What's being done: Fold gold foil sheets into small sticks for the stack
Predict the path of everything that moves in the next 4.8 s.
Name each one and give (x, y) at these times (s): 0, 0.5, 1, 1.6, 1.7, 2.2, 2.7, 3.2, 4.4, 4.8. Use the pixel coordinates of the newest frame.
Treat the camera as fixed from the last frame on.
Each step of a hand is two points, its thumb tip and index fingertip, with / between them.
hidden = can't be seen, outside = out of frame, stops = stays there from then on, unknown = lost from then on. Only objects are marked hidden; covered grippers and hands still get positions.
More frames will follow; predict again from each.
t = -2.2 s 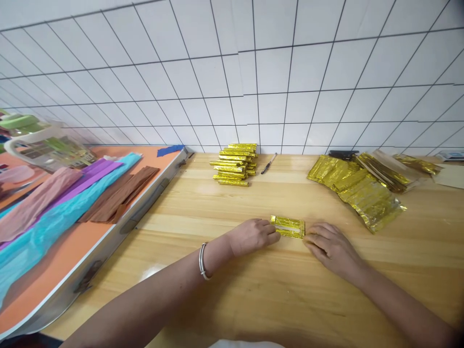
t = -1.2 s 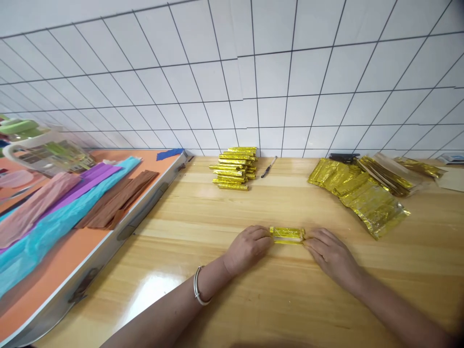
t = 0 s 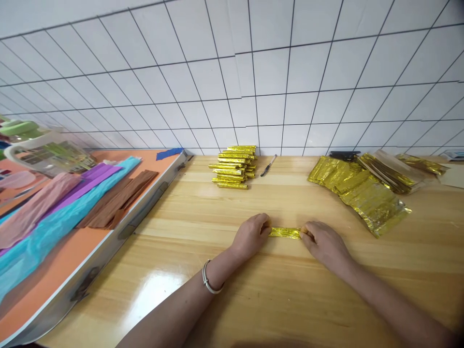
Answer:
left hand: (268, 228)/(270, 228) (269, 231)/(267, 232) (268, 230)/(267, 233) (267, 230)/(266, 228) (267, 230)/(266, 229) (268, 230)/(266, 230) (269, 235)/(270, 238) (265, 233)/(269, 235) (278, 258)/(276, 256) (286, 257)/(289, 241)
right hand: (306, 233)/(307, 238) (306, 233)/(307, 233) (306, 233)/(305, 236) (304, 230)/(303, 230) (304, 230)/(304, 231) (303, 231)/(304, 230) (304, 235)/(304, 230) (311, 234)/(303, 231) (307, 267)/(300, 247) (297, 252)/(291, 233)

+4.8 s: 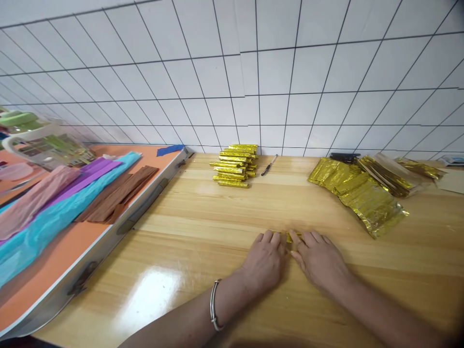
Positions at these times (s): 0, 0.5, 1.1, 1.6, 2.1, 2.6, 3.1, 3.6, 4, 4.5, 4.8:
folded gold foil sheet: (288, 238) (288, 238) (289, 237) (289, 238) (286, 239) (288, 237) (281, 230) (277, 238) (278, 229) (281, 229) (281, 234)
left hand: (285, 256)/(288, 240) (279, 261)/(285, 239) (274, 261)/(284, 245) (275, 255)/(282, 238) (271, 261)/(281, 240) (270, 243)/(279, 238) (273, 237)/(275, 228) (271, 239)/(276, 238) (267, 234)/(269, 230) (268, 232)/(268, 235) (266, 235)/(270, 236)
right hand: (296, 251)/(291, 232) (306, 251)/(299, 234) (308, 252)/(300, 234) (304, 252)/(298, 234) (301, 253)/(291, 232) (306, 250)/(296, 232) (301, 232)/(295, 230) (282, 239)/(280, 239) (296, 233)/(290, 223) (300, 233)/(296, 234) (304, 238)/(297, 239)

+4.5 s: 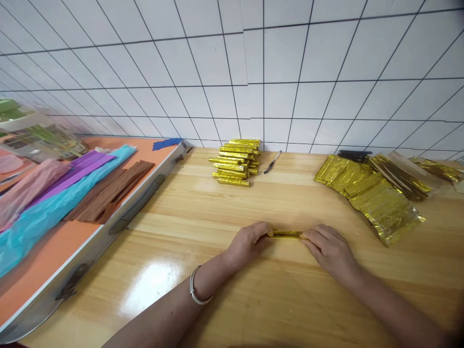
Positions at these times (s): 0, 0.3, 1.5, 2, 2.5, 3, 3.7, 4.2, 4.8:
left hand: (272, 238)/(272, 241) (270, 241)/(274, 242) (272, 243)/(273, 245) (270, 241)/(269, 245) (269, 243)/(266, 247) (278, 251)/(281, 253) (283, 249)/(286, 240) (278, 265)/(278, 236) (278, 264)/(280, 232)
right hand: (307, 239)/(302, 239) (311, 245)/(303, 245) (308, 247)/(308, 252) (307, 243)/(309, 249) (307, 243)/(312, 249) (307, 244)/(311, 246) (304, 251)/(301, 241) (291, 266)/(287, 240) (289, 265)/(286, 239)

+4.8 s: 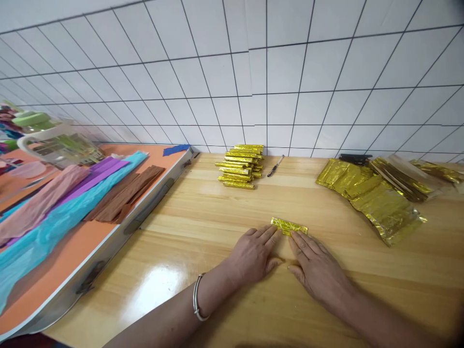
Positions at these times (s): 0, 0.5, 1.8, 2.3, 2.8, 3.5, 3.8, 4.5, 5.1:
folded gold foil sheet: (289, 226) (289, 228) (284, 219) (277, 212) stops
left hand: (282, 261)/(283, 232) (290, 264)/(286, 235) (272, 234)/(282, 225) (264, 220)/(269, 210) (263, 215)/(266, 215) (262, 211)/(262, 214) (262, 209)/(260, 213) (263, 209)/(265, 212) (262, 211)/(261, 215)
right hand: (292, 264)/(288, 239) (302, 269)/(298, 247) (298, 228)/(290, 214) (295, 221)/(288, 210) (295, 216)/(289, 211) (293, 210)/(292, 214) stops

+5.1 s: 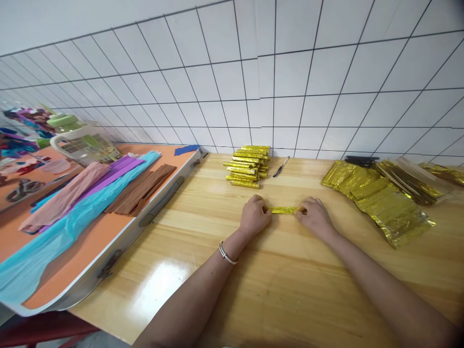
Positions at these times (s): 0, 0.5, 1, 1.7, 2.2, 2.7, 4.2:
left hand: (268, 210)/(267, 213) (270, 210)/(270, 212) (273, 209)/(272, 209) (267, 218)/(270, 211) (268, 216)/(270, 214) (268, 220)/(265, 218) (265, 220)/(266, 224)
right hand: (298, 212)/(299, 215) (297, 217)/(296, 212) (298, 216)/(293, 209) (298, 208)/(295, 210) (300, 216)/(297, 217) (302, 224)/(296, 226) (299, 223)/(296, 222)

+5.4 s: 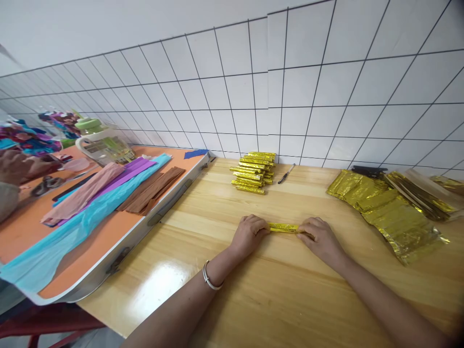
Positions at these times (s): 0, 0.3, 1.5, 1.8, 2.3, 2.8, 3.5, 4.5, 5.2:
left hand: (270, 230)/(270, 232) (270, 230)/(269, 232) (268, 229)/(266, 230) (272, 226)/(271, 223) (278, 223)/(278, 223) (278, 226)/(277, 226) (272, 216)/(276, 217) (270, 221)/(273, 222) (265, 229)/(269, 221)
right hand: (300, 234)/(298, 233) (300, 232)/(296, 229) (298, 232)/(298, 233) (299, 235)/(295, 234) (299, 235)/(296, 236) (301, 230)/(297, 231) (297, 222)/(295, 221) (301, 226)/(297, 227) (302, 232)/(296, 224)

